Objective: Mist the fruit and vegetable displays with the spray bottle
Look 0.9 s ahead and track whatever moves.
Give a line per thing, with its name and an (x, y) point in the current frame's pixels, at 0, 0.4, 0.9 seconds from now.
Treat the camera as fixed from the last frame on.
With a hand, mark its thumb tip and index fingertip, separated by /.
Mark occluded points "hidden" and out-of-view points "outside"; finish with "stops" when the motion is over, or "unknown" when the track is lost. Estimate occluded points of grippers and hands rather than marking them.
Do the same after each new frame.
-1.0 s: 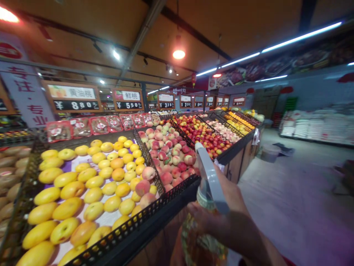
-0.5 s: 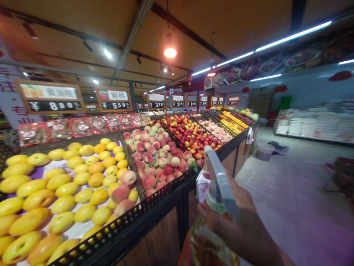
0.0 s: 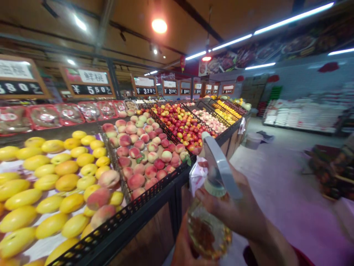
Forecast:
clear yellowish spray bottle with grey trigger head: (212, 200) (203, 169) (207, 160)
left hand: (218, 254)/(205, 210) (207, 211)/(197, 184) (209, 191)/(203, 175)
right hand: (196, 189)/(199, 147) (191, 154)/(194, 149) (197, 148)/(197, 136)

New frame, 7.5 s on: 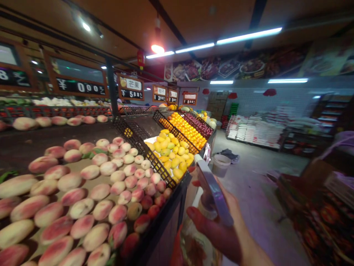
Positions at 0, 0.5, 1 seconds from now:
clear yellowish spray bottle with grey trigger head: (206, 219) (208, 182) (227, 166)
right hand: (191, 203)/(191, 174) (198, 176)/(193, 153) (227, 156)/(224, 141)

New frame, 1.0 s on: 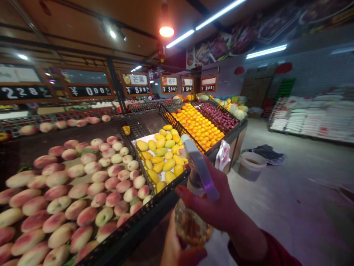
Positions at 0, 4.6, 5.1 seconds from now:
clear yellowish spray bottle with grey trigger head: (195, 197) (216, 130) (217, 129)
right hand: (179, 187)/(182, 156) (206, 123)/(205, 117) (209, 121)/(212, 122)

